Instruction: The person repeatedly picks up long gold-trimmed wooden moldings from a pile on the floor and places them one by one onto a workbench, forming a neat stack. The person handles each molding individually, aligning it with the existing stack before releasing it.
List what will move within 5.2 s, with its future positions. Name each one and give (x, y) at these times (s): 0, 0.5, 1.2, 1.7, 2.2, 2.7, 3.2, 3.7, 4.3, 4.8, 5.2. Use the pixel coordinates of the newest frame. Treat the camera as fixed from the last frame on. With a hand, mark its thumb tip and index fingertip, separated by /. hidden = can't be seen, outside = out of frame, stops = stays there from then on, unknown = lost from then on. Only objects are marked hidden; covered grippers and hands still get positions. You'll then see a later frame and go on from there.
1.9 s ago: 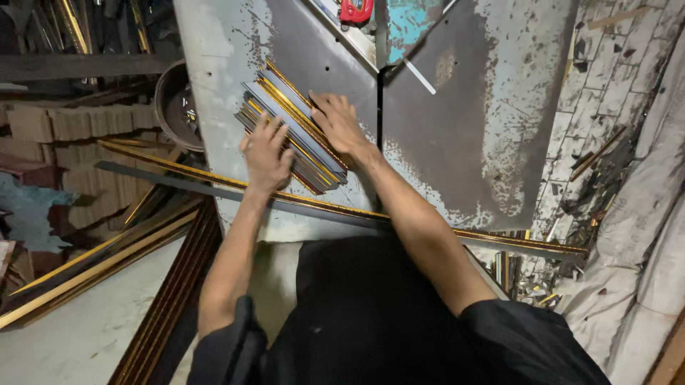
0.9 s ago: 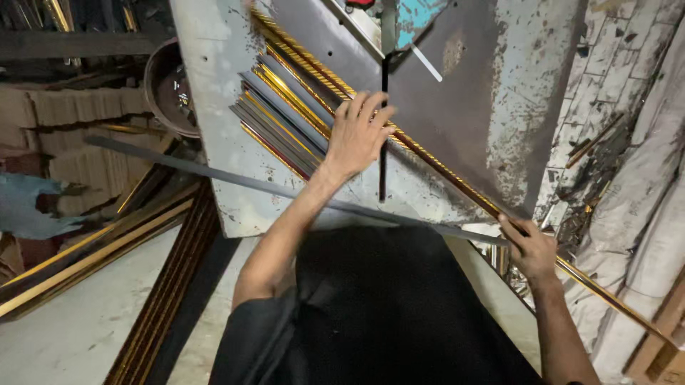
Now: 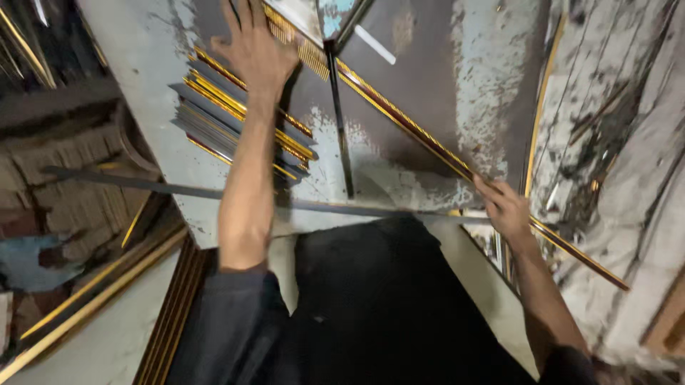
long gold-trimmed molding: (433, 144) (452, 224) (425, 137) (473, 186) (418, 161) (378, 86) (410, 155) (341, 54) (409, 115) (302, 20) (302, 15)
left hand: (297, 47)/(259, 7) (331, 174)/(320, 152) (293, 47)/(276, 16) (312, 93)/(306, 62) (330, 129)/(316, 111) (311, 24)/outside (302, 82)/(291, 59) (320, 34)/(281, 1) (287, 55)/(261, 12) (331, 37)/(282, 2) (322, 30)/outside
right hand: (488, 197)/(479, 181) (471, 238)/(461, 224) (494, 202)/(484, 185) (489, 206)/(487, 193) (466, 197)/(461, 180) (469, 169)/(464, 151) (459, 195)/(456, 178) (422, 132)/(419, 114) (451, 137)/(454, 131) (367, 70)/(375, 57) (503, 139)/(508, 136)

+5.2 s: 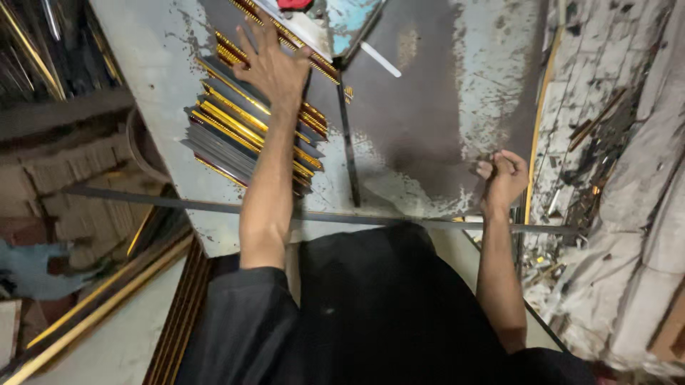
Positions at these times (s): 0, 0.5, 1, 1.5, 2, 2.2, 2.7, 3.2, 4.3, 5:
long gold molding with gray back: (321, 216) (321, 216) (321, 216) (304, 217) (265, 186) (437, 190) (434, 162) (502, 202) (484, 178) (392, 98)
left hand: (307, 51)/(257, 13) (261, 140)/(243, 107) (274, 145)/(261, 110) (215, 211)/(202, 191) (274, 188)/(275, 184) (330, 151)/(338, 136) (316, 55)/(270, 23) (286, 82)/(259, 46) (302, 86)/(292, 70) (316, 35)/outside
right hand: (493, 155)/(497, 151) (364, 134)/(372, 106) (260, 104)/(263, 64) (417, 126)/(436, 96) (409, 228)/(406, 210) (488, 226)/(475, 209) (478, 208)/(470, 188) (514, 222)/(514, 208) (506, 209)/(501, 194) (477, 186)/(485, 162)

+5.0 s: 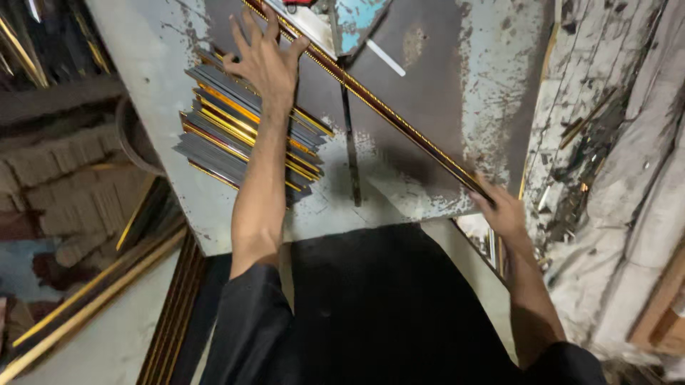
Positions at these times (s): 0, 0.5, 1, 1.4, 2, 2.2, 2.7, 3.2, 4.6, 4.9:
stack of short cut molding pieces: (250, 128) (250, 128) (250, 128) (250, 128) (250, 128) (250, 128) (245, 131) (240, 158) (232, 196) (232, 196)
long gold molding with gray back: (380, 109) (391, 134) (347, 98) (384, 127) (298, 52) (297, 49) hidden hidden hidden hidden
left hand: (305, 49)/(266, 11) (289, 82)/(264, 52) (305, 66)/(263, 28) (295, 101)/(290, 90) (322, 60)/(261, 11) (314, 59)/(254, 15) (288, 98)/(269, 62) (281, 192)/(268, 166) (259, 263)/(249, 261) (247, 301)/(241, 326)
right hand: (467, 195)/(474, 172) (449, 190)/(450, 177) (436, 166)/(435, 157) (429, 158)/(433, 152) (394, 99)/(395, 95) (456, 124)/(461, 124) (406, 131)/(405, 123) (251, 130)/(258, 88) (363, 56)/(367, 50) (383, 48)/(387, 46)

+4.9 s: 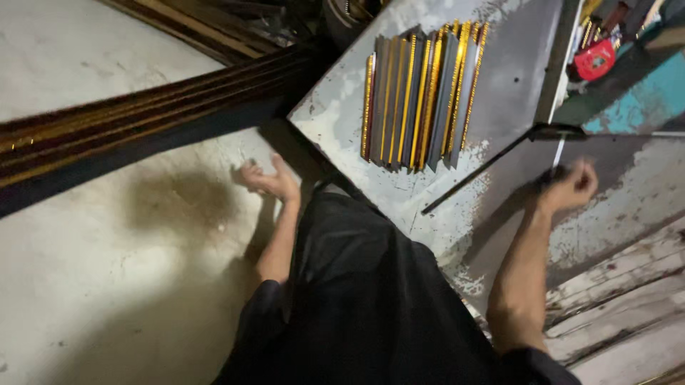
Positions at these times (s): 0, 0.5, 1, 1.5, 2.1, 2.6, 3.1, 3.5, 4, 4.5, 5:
bundle of long dark-backed gold moldings: (134, 155) (134, 155) (145, 146) (160, 185) (186, 239) (146, 220) (196, 277) (353, 193) (384, 163) (363, 160) (378, 167)
left hand: (275, 153)/(248, 160) (212, 133)/(174, 166) (202, 117)/(193, 120) (201, 124)/(189, 129) (224, 159)/(224, 157) (223, 172)/(229, 174) outside (256, 121)/(276, 128) (299, 30)/(301, 44) (314, 33)/(279, 19) (335, 75)/(340, 77)
right hand: (582, 160)/(585, 162) (512, 243)/(511, 247) (499, 237)/(499, 240) (488, 235)/(493, 236) (487, 232)/(490, 233) (489, 249)/(493, 247) (371, 289)/(385, 253) (431, 283)/(447, 282) (407, 207)/(422, 204) (458, 199)/(458, 199) (561, 147)/(571, 150)

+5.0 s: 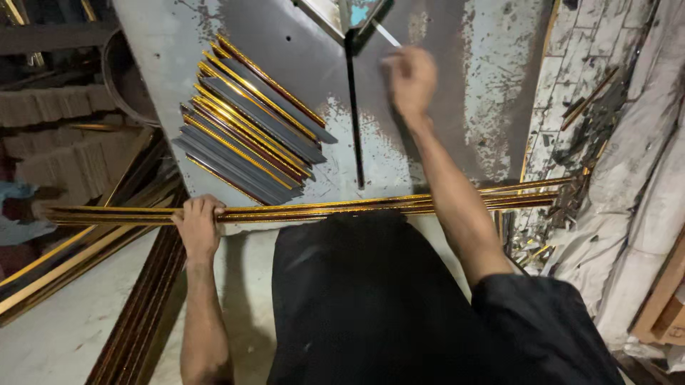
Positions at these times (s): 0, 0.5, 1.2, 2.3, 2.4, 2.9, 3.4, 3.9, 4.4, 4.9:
long gold-trimmed molding: hidden (300, 203) (433, 148) (455, 207) (449, 209) (410, 116) (459, 195) (377, 93) (448, 153) (371, 92)
left hand: (214, 211)/(219, 207) (209, 195)/(187, 190) (288, 69)/(268, 43) (324, 134)/(315, 122) (327, 150)/(311, 129) (316, 23)/outside (302, 80)/(289, 54) (312, 24)/outside (270, 44)/outside (336, 61)/(302, 27)
right hand: (381, 69)/(390, 60) (455, 222)/(455, 204) (463, 185)/(451, 165) (443, 215)/(435, 196) (445, 224)/(441, 205) (463, 176)/(453, 160) (464, 214)/(456, 195) (458, 177)/(445, 158) (466, 182)/(462, 166) (432, 161)/(428, 142)

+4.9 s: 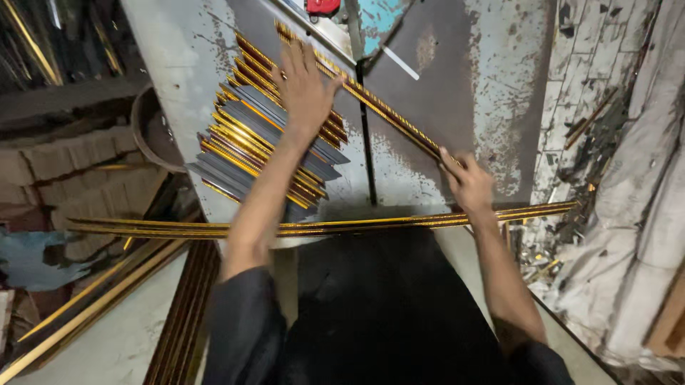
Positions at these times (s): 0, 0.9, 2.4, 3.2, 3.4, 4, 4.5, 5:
stack of short cut molding pieces: (268, 130) (268, 130) (288, 123) (247, 143) (249, 149) (254, 145) (272, 129) (272, 129)
long gold-trimmed molding: (377, 105) (377, 111) (302, 64) hidden hidden hidden hidden hidden
long gold-trimmed molding: hidden hidden hidden hidden hidden hidden (317, 210) (404, 159)
left hand: (341, 77)/(306, 47) (309, 86)/(300, 77) (264, 55)/(251, 26) (287, 200)/(284, 171) (295, 187)/(294, 160) (287, 188)/(283, 163) (239, 208)/(235, 198) (383, 168)/(386, 155)
right hand: (442, 171)/(437, 152) (429, 139)/(430, 134) (340, 151)/(352, 118) (296, 128)/(293, 92) (293, 136)/(290, 101) (288, 119)/(284, 91) (383, 214)/(384, 201) (491, 215)/(478, 201)

